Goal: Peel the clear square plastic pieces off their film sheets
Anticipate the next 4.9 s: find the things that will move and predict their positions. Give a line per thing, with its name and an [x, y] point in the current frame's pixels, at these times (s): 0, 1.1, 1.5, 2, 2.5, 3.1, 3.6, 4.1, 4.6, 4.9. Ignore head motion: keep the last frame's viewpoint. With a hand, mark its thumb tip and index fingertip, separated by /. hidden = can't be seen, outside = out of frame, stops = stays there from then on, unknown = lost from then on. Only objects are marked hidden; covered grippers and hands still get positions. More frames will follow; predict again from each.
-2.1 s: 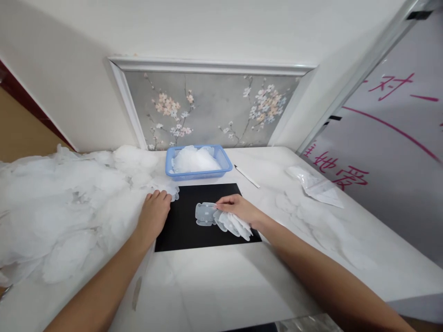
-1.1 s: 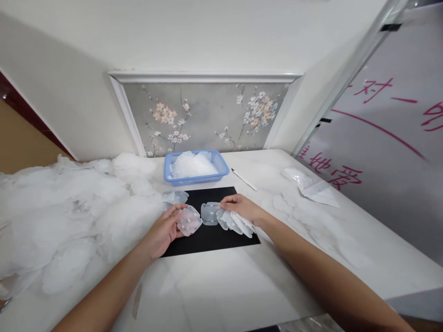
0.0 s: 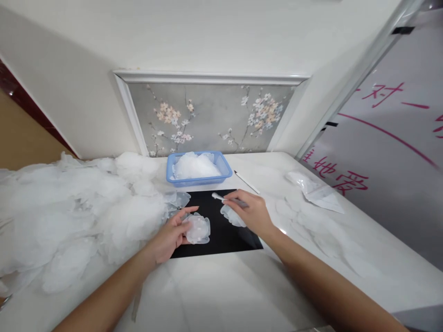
stack of clear plastic pieces: [233, 216] [200, 226] [187, 216] [185, 214] [197, 220] [221, 207] [232, 210] [232, 203] [219, 198] [175, 202]
left hand: [195, 220]/[198, 210] [199, 217]/[208, 228] [190, 212]/[188, 201] [175, 204]/[184, 198] [176, 205]/[188, 196] [179, 214]/[188, 197] [174, 204]/[190, 203] [169, 201]/[179, 197] [180, 202]/[186, 198] [183, 206]/[178, 194]
right hand: [221, 206]/[219, 208] [196, 250]/[197, 246] [206, 226]/[205, 204] [214, 208]/[213, 208] [205, 223]/[216, 218] [222, 197]/[216, 201] [225, 197]/[216, 200] [227, 194]/[215, 199] [220, 186]/[213, 193] [200, 196]/[202, 190]

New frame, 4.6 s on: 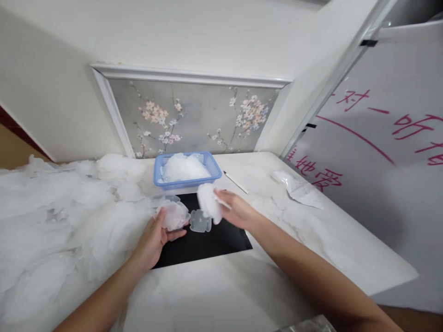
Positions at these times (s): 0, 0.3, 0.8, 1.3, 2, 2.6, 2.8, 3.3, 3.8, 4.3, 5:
stack of clear plastic pieces: [210, 202] [164, 209] [173, 213] [175, 223] [176, 223] hidden hidden hidden hidden hidden hidden
clear square plastic piece: [201, 220] [201, 220] [246, 172] hidden hidden hidden hidden hidden hidden hidden hidden
clear square plastic piece: hidden hidden hidden hidden hidden [170, 234] [170, 234] [177, 225] [207, 219] [208, 217] [204, 226]
clear square plastic piece: hidden hidden hidden hidden hidden hidden [160, 231] [160, 217] [183, 228] [184, 230] [189, 231]
left hand: [169, 208]/[176, 203] [172, 212]/[167, 200] [165, 208]/[170, 201] [165, 215]/[177, 207] [164, 214]/[180, 210] [164, 220]/[169, 217] [163, 237]/[169, 223] [166, 218]/[169, 218] [180, 223]/[178, 212] [167, 237]/[181, 213] [181, 226]/[180, 231]
right hand: [210, 190]/[204, 197] [190, 201]/[192, 194] [237, 172]/[239, 170] [198, 211]/[196, 202] [199, 212]/[205, 213] [194, 163]/[192, 153] [200, 171]/[189, 161] [183, 228]/[188, 221] [213, 215]/[207, 204] [219, 225]/[207, 205] [210, 219]/[211, 216]

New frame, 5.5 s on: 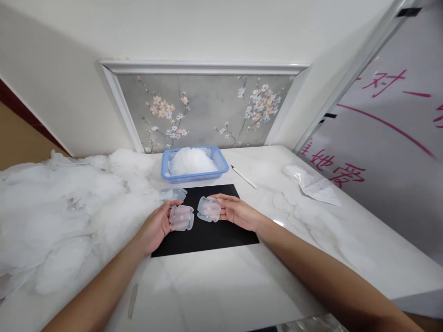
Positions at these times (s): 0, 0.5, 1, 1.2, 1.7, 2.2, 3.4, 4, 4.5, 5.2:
clear square plastic piece: [209, 209] [210, 211] [204, 222] [188, 203] hidden hidden hidden hidden hidden hidden
clear square plastic piece: [181, 218] [183, 217] [188, 224] hidden hidden hidden hidden hidden hidden hidden
clear square plastic piece: hidden hidden hidden hidden [191, 203] [212, 209] [211, 206] [218, 213] [219, 212] [210, 213]
clear square plastic piece: hidden hidden hidden hidden [177, 209] [187, 217] [180, 208] [180, 213] [184, 210] hidden
small stack of clear plastic pieces: hidden hidden hidden hidden hidden [239, 214] [238, 213] [236, 211] [238, 214] [229, 219]
left hand: [173, 200]/[181, 203] [166, 197]/[182, 200] [177, 204]/[182, 199] [171, 210]/[175, 202] [184, 221]/[182, 227] [185, 215]/[184, 208] [174, 204]/[175, 201] [177, 207]/[175, 202] [179, 213]/[174, 191] [172, 211]/[177, 199]
right hand: [216, 199]/[209, 198] [218, 196]/[210, 201] [190, 211]/[193, 209] [186, 195]/[183, 197] [194, 210]/[193, 200] [216, 206]/[212, 202] [218, 202]/[216, 199] [220, 198]/[225, 204] [218, 204]/[220, 198] [210, 201]/[209, 202]

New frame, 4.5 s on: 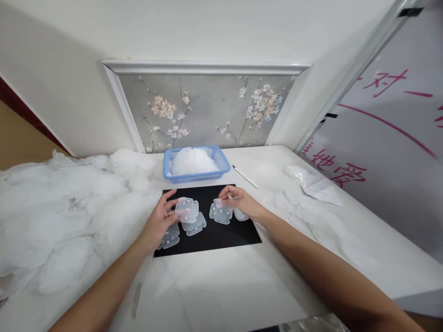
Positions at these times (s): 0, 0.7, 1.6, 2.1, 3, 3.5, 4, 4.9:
clear square plastic piece: [221, 211] [212, 212] hidden hidden hidden hidden hidden hidden
clear square plastic piece: [195, 223] [195, 223] [214, 215] [214, 216] [213, 205] [215, 206] [214, 213] hidden
clear square plastic piece: [168, 236] [168, 236] [186, 223] [187, 218] [188, 216] [193, 217] [188, 212] [186, 218]
small stack of clear plastic pieces: [241, 213] [231, 218] [244, 221] [247, 223] [242, 223] [246, 221] [239, 229] [229, 223]
left hand: [182, 212]/[176, 190] [174, 211]/[179, 198] [186, 217]/[188, 209] [181, 219]/[184, 198] [180, 220]/[184, 197] [184, 216]/[189, 217] [184, 208]/[181, 206] [183, 222]/[186, 205]
right hand: [221, 203]/[222, 197] [213, 200]/[211, 201] [218, 212]/[215, 205] [229, 213]/[214, 201] [218, 207]/[219, 204] [222, 208]/[220, 203] [217, 214]/[220, 215] [210, 201]/[208, 207]

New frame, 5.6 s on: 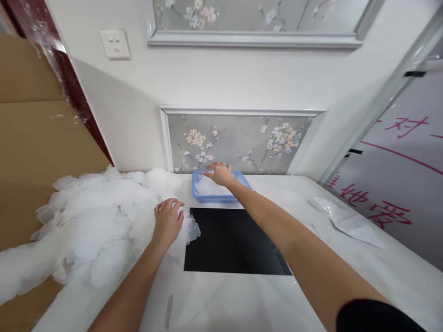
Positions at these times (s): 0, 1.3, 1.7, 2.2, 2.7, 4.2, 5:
clear square plastic piece: hidden [240, 230] [246, 228] [249, 227] [248, 227] hidden [249, 219]
clear square plastic piece: hidden hidden [217, 221] [230, 242] [225, 232] [229, 229] [231, 229]
heap of clear plastic pieces: [173, 226] [191, 214] [202, 211] stops
left hand: [180, 209]/[185, 205] [208, 223]/[209, 217] [214, 214]/[215, 212] [231, 234]/[228, 232] [222, 229]/[224, 220] [230, 231]/[228, 218] [228, 232]/[227, 219]
right hand: [203, 174]/[206, 171] [242, 226]/[240, 220] [249, 224]/[245, 215] [251, 219]/[249, 218] [250, 218]/[248, 216] [234, 226]/[235, 239] [237, 232]/[243, 239]

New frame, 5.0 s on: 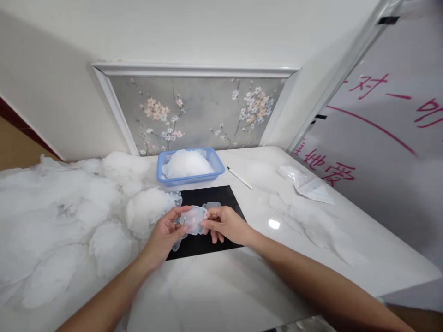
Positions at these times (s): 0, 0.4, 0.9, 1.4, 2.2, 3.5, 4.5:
clear square plastic piece: [194, 219] [194, 219] [194, 219] [195, 220] [195, 221] [185, 214] [187, 216]
left hand: [190, 224]/[191, 209] [191, 225]/[192, 208] [190, 224]/[191, 207] [189, 225]/[191, 210] [192, 227]/[193, 207] [162, 201]/[176, 195] [169, 206]/[183, 201]
right hand: [199, 223]/[207, 228] [205, 222]/[208, 226] [202, 224]/[207, 227] [202, 225]/[207, 227] [206, 223]/[208, 232] [219, 227]/[213, 204] [219, 199]/[223, 202]

